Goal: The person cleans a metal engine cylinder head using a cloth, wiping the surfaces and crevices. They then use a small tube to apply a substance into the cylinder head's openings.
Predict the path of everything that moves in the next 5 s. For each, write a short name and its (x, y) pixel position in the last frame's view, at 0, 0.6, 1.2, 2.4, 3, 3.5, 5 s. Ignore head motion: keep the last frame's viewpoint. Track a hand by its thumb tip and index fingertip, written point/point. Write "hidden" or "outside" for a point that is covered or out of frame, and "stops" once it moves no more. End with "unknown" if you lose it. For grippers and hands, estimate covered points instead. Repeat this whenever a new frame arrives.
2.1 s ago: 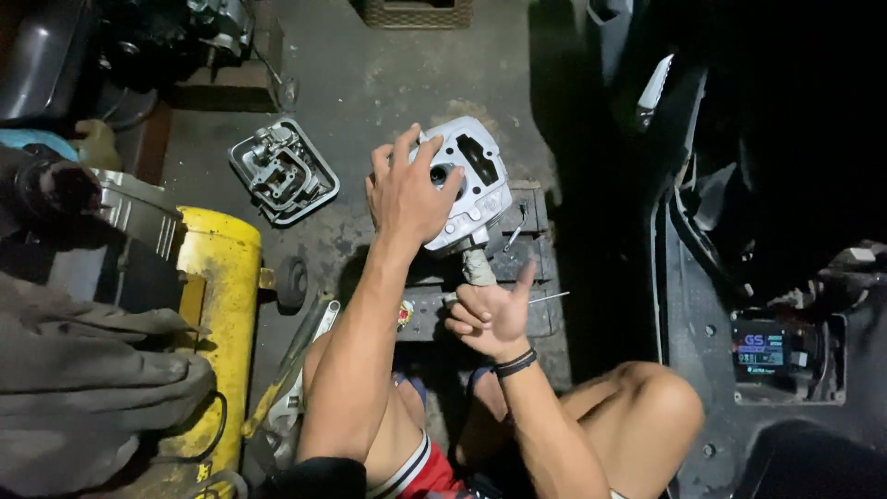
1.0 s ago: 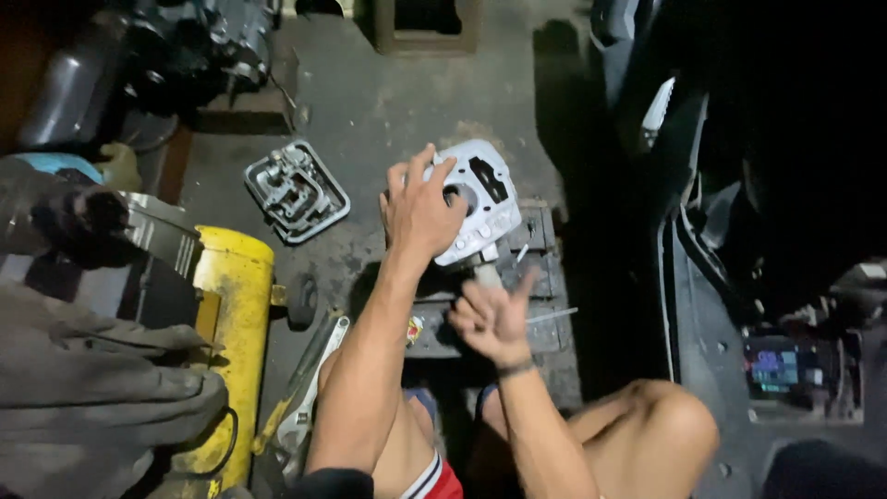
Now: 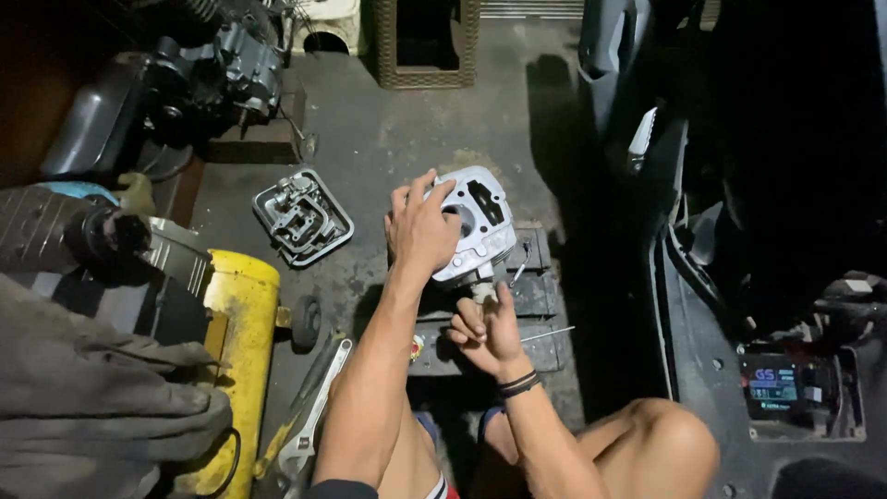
right hand: (506, 279)/(490, 322) (518, 274)/(485, 320) (513, 276)/(476, 324) (532, 285)/(487, 315) (537, 288)/(495, 323) (532, 283)/(487, 322) (523, 278)/(484, 312)

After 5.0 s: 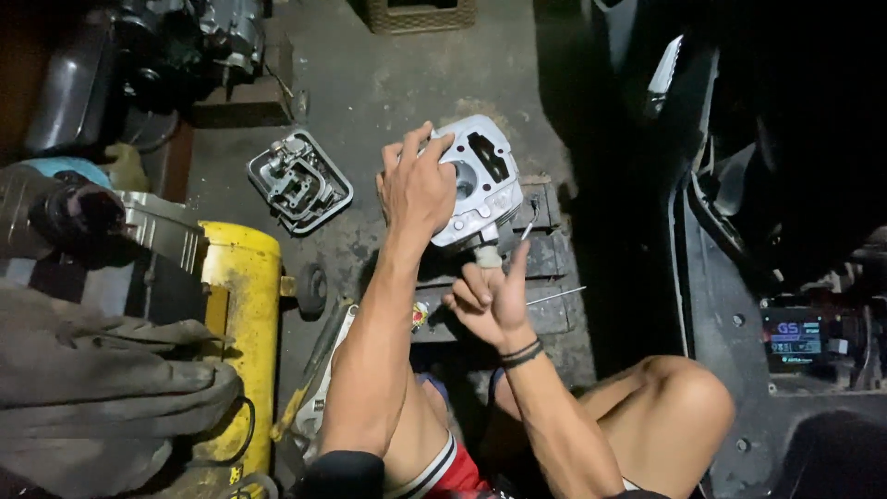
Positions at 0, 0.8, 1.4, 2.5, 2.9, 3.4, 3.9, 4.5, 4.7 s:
silver finned engine cylinder head: (460, 184) (457, 197) (453, 196) (442, 228) (450, 233) (446, 238) (438, 241) stops
white cleaning cloth: (488, 256) (589, 251) (541, 186) (520, 211) (522, 220) (520, 219) (520, 219) (475, 281) (457, 261)
left hand: (439, 167)/(450, 141) (482, 281)/(462, 192) (465, 269)/(382, 173) (442, 177)/(407, 159) (454, 188)/(412, 151) (446, 200)/(415, 167) (417, 203)/(395, 174) (425, 195)/(401, 167) (440, 194)/(409, 166)
right hand: (531, 243)/(489, 282) (649, 236)/(578, 309) (495, 187)/(510, 171) (474, 226)/(485, 246) (486, 241)/(498, 276) (477, 240)/(490, 267) (473, 240)/(491, 234) (440, 308)/(467, 275) (427, 306)/(461, 260)

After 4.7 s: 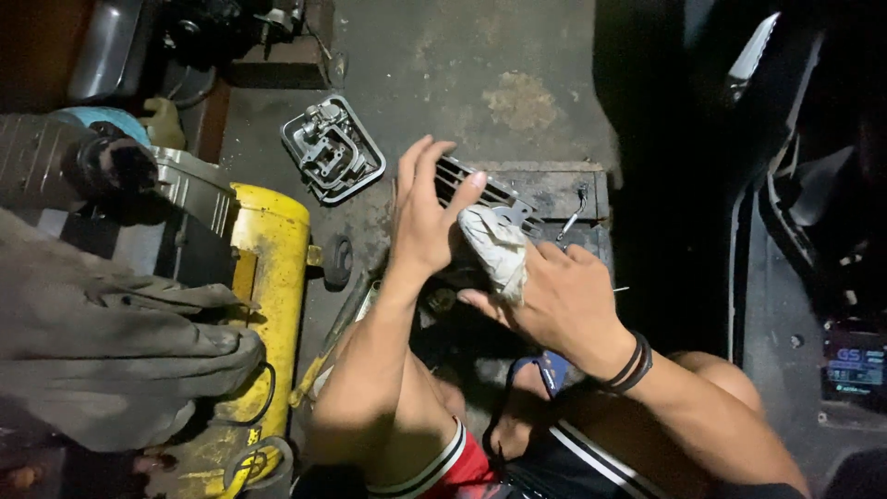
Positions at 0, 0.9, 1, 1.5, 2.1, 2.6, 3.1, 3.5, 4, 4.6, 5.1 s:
silver finned engine cylinder head: (474, 226) (454, 226) (459, 225) (475, 227) (510, 227) (515, 226) (494, 200) (464, 179) (459, 178) (445, 183) (441, 188)
white cleaning cloth: (496, 251) (507, 228) (530, 225) (670, 220) (618, 255) (593, 268) (597, 248) (576, 203) (564, 207) (602, 207) (588, 216)
left hand: (485, 177)/(453, 144) (490, 174)/(456, 144) (490, 172)/(458, 145) (483, 180)/(451, 150) (534, 181)/(495, 154) (532, 192)/(500, 145) (494, 195)/(466, 118) (432, 145)/(419, 117) (421, 140)/(414, 122) (409, 138)/(399, 121) (396, 167)/(366, 143)
right hand: (461, 296)/(500, 250) (452, 284)/(516, 246) (488, 278)/(540, 253) (602, 238)/(650, 174) (559, 283)/(595, 223) (531, 291)/(568, 227) (518, 269)/(585, 202) (507, 230)/(561, 156) (502, 237)/(548, 164) (546, 230)/(550, 192) (535, 240)/(533, 209)

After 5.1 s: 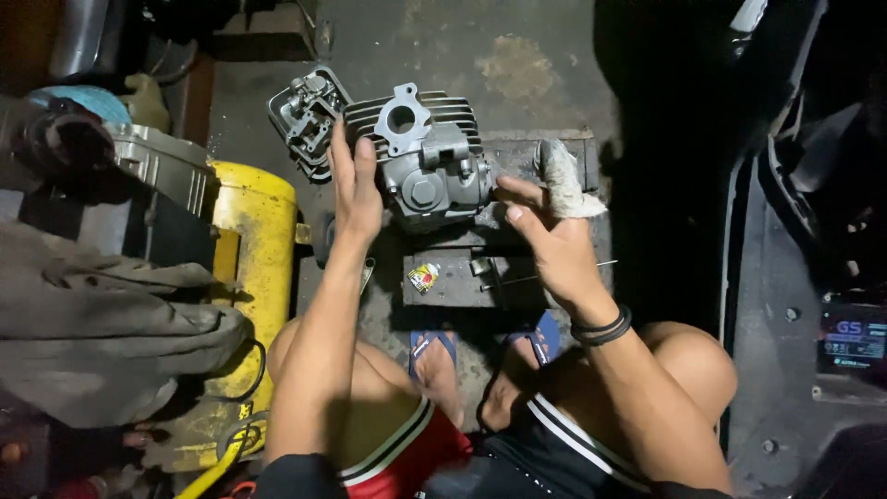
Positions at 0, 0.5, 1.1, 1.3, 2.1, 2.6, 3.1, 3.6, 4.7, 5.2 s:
silver finned engine cylinder head: (419, 159) (419, 158) (422, 160) (421, 159) (415, 158) (402, 162) (386, 163) (381, 163) (390, 164) (414, 159)
white cleaning cloth: (565, 183) (557, 197) (558, 207) (550, 210) (540, 215) (544, 215) (537, 220) (533, 222) (523, 224) (533, 223)
left hand: (367, 138)/(342, 115) (392, 172)/(338, 107) (408, 159)/(372, 110) (414, 164)/(379, 116) (467, 159)/(454, 138) (419, 164)/(397, 147) (356, 165)/(327, 151) (346, 166)/(317, 153) (406, 150)/(378, 134) (468, 159)/(448, 137)
right hand: (509, 209)/(509, 178) (512, 215)/(520, 178) (517, 226)/(519, 194) (504, 232)/(512, 193) (507, 243)/(508, 201) (503, 237)/(510, 200) (495, 243)/(501, 204) (495, 246)/(497, 208) (489, 253)/(492, 211) (499, 251)/(502, 215)

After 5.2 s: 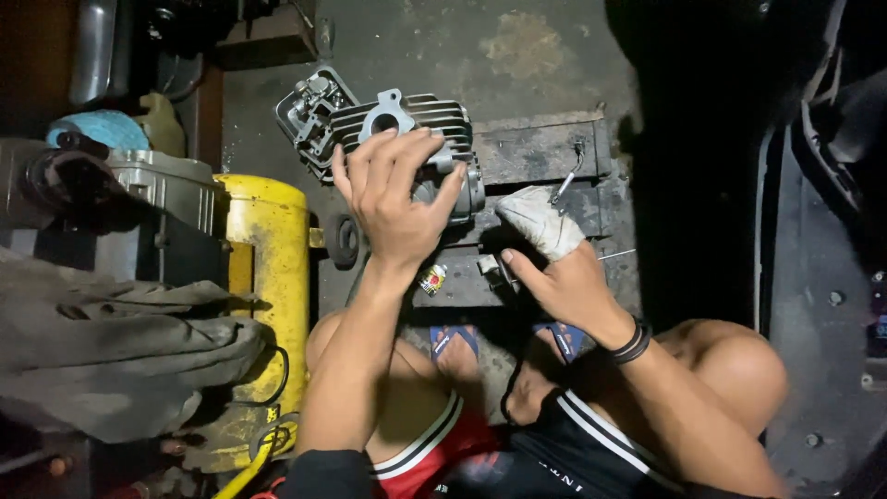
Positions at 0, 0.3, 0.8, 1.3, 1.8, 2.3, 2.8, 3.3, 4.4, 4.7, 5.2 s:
silver finned engine cylinder head: (409, 164) (415, 164) (414, 160) (407, 163) (410, 161) (415, 162) (443, 193) (466, 200) stops
white cleaning cloth: (541, 222) (538, 226) (496, 237) (491, 232) (537, 218) (604, 193) (593, 178) (581, 197) (586, 259) (578, 252) (567, 261)
left hand: (466, 159)/(442, 138) (387, 164)/(358, 119) (382, 139)/(358, 98) (377, 142)/(352, 101) (369, 134)/(339, 90) (330, 139)/(333, 106) (418, 177)/(374, 129) (440, 196)/(406, 134) (533, 263)/(547, 245) (518, 268)/(525, 246) (518, 266)/(513, 253)
right hand: (505, 254)/(508, 215) (498, 254)/(503, 212) (466, 264)/(478, 213) (469, 257)/(477, 208) (497, 246)/(563, 175) (539, 222)/(585, 152) (545, 204)/(579, 153) (521, 233)/(568, 160) (563, 279)/(547, 226) (565, 285)/(544, 256) (594, 313)/(614, 173)

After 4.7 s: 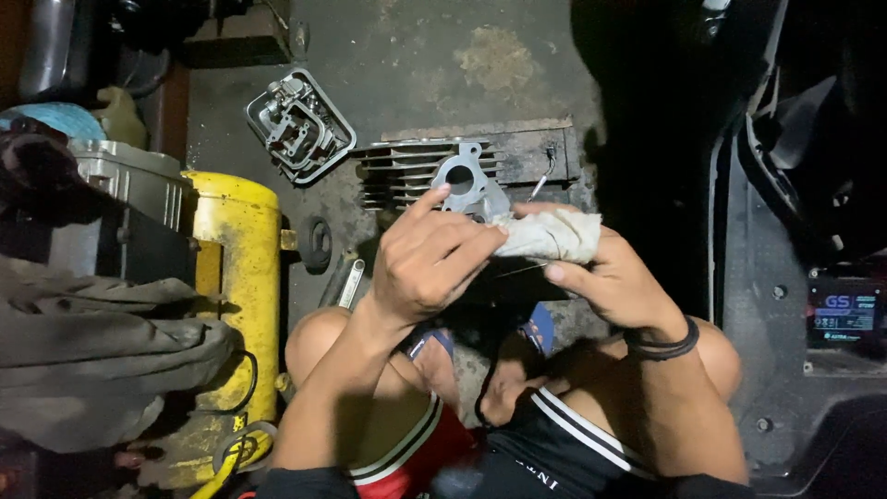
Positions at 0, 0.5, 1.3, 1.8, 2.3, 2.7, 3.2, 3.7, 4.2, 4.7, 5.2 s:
small yellow and red tube: (407, 277) (407, 277) (407, 277) (409, 280) (493, 266) (559, 257) (570, 253) (563, 246) (546, 247) (443, 287) (433, 287)
left hand: (497, 251)/(503, 231) (497, 250)/(493, 237) (408, 276)/(376, 256) (407, 293)/(396, 269) (494, 271)/(499, 256) (554, 264)/(556, 254) (560, 262)/(565, 254) (559, 260)/(555, 251) (542, 264)/(536, 252) (442, 294)/(438, 282) (358, 202)/(332, 180)
right hand: (540, 270)/(520, 245) (568, 296)/(583, 165) (538, 223)/(548, 187) (541, 218)/(546, 188) (523, 282)/(548, 227) (561, 269)/(576, 237) (572, 264)/(583, 237) (561, 261)/(576, 229) (571, 255)/(578, 206) (609, 219)/(620, 180) (547, 167)/(570, 116)

